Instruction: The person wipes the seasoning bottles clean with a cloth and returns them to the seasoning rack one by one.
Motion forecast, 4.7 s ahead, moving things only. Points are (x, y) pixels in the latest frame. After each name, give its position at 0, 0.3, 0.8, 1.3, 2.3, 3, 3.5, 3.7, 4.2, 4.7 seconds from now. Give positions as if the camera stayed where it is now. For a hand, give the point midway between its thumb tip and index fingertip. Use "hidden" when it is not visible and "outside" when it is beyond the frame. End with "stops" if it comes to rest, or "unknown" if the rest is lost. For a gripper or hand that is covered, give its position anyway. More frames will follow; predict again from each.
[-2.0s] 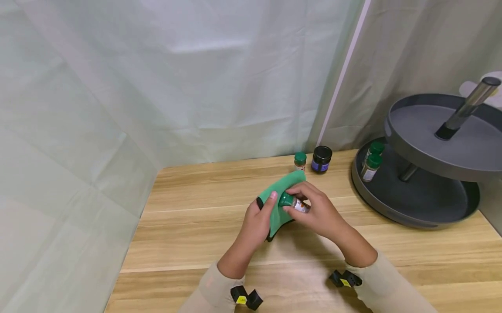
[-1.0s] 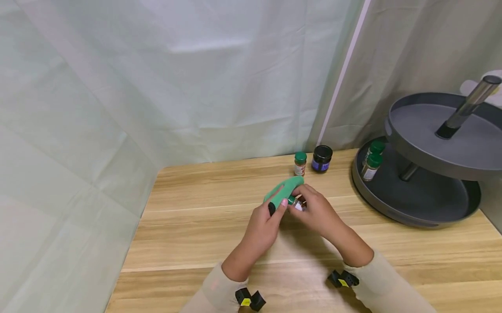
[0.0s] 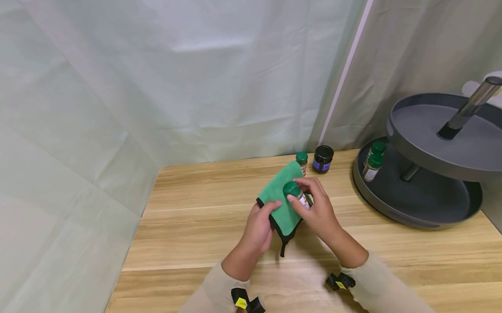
green cleaning cloth with black trim: (280, 198) (291, 202) (286, 192) (271, 184) (277, 189) (273, 186) (279, 191) (274, 188) (269, 185) (279, 193)
green-capped bottle of pale seasoning: (297, 195) (306, 189) (299, 199) (281, 204) (288, 198) (285, 198) (293, 189) (288, 194) (281, 200) (294, 187)
left hand: (274, 196) (286, 202) (280, 192) (263, 183) (269, 186) (268, 188) (274, 191) (269, 189) (264, 185) (274, 191)
right hand: (283, 189) (296, 180) (290, 187) (273, 194) (279, 193) (276, 193) (285, 186) (279, 192) (272, 198) (286, 184)

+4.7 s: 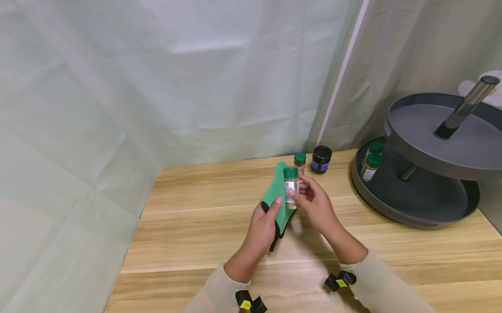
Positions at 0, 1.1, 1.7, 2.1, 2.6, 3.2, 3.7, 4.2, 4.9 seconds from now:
green cleaning cloth with black trim: (278, 193) (272, 189) (276, 193) (269, 186) (272, 188) (275, 191) (268, 186) (274, 190) (269, 187)
green-capped bottle of pale seasoning: (292, 187) (285, 194) (289, 187) (282, 193) (287, 193) (289, 190) (281, 197) (288, 192) (281, 197)
left hand: (273, 192) (266, 188) (270, 191) (263, 188) (266, 189) (270, 190) (263, 186) (269, 189) (263, 186)
right hand: (284, 184) (277, 191) (282, 187) (274, 194) (275, 192) (282, 188) (271, 197) (279, 190) (273, 194)

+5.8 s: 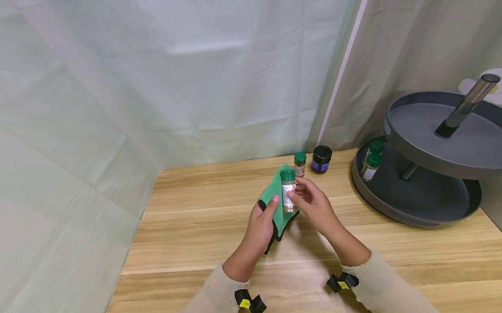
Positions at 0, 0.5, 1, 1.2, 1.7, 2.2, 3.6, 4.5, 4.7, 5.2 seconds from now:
green cleaning cloth with black trim: (275, 194) (273, 198) (281, 208) (280, 208) (280, 204) (282, 207) (282, 209) (277, 204) stops

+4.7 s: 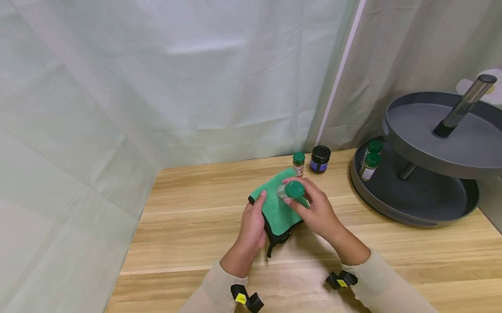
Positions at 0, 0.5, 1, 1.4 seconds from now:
green cleaning cloth with black trim: (275, 204) (276, 205) (275, 199) (268, 196)
green-capped bottle of pale seasoning: (290, 190) (292, 189) (300, 186) (317, 176)
left hand: (260, 190) (260, 189) (256, 187) (247, 183)
right hand: (277, 191) (280, 188) (286, 185) (304, 177)

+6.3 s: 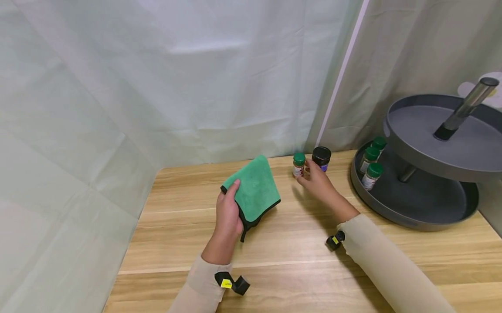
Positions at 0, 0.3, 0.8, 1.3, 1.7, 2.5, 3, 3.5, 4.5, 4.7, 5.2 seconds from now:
green cleaning cloth with black trim: (254, 190) (255, 189) (256, 190) (259, 190) (260, 189) (264, 188) (265, 191) stops
green-capped bottle of red seasoning: (298, 165) (299, 165) (300, 167) (299, 171) (289, 186) (286, 192) (285, 196) (286, 200) (289, 189) (288, 192) (284, 203)
left hand: (232, 178) (232, 178) (234, 178) (236, 178) (239, 178) (256, 186) stops
right hand: (292, 167) (289, 166) (292, 168) (290, 171) (280, 188) (273, 194) (271, 196) (272, 201) (276, 187) (274, 191) (269, 202)

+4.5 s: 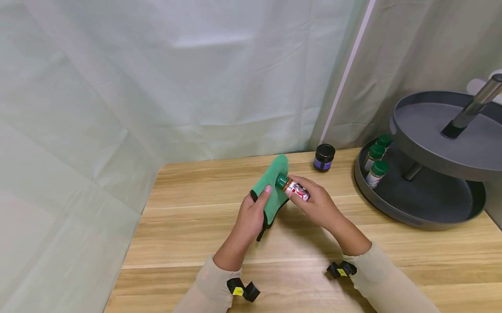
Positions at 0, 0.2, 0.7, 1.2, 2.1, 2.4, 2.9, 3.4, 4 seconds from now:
green-capped bottle of red seasoning: (293, 187) (291, 190) (287, 201) (290, 194) (286, 198) (285, 201) (288, 195) (289, 191) (284, 201)
right hand: (279, 185) (277, 189) (272, 200) (275, 192) (271, 198) (270, 200) (274, 194) (275, 189) (270, 200)

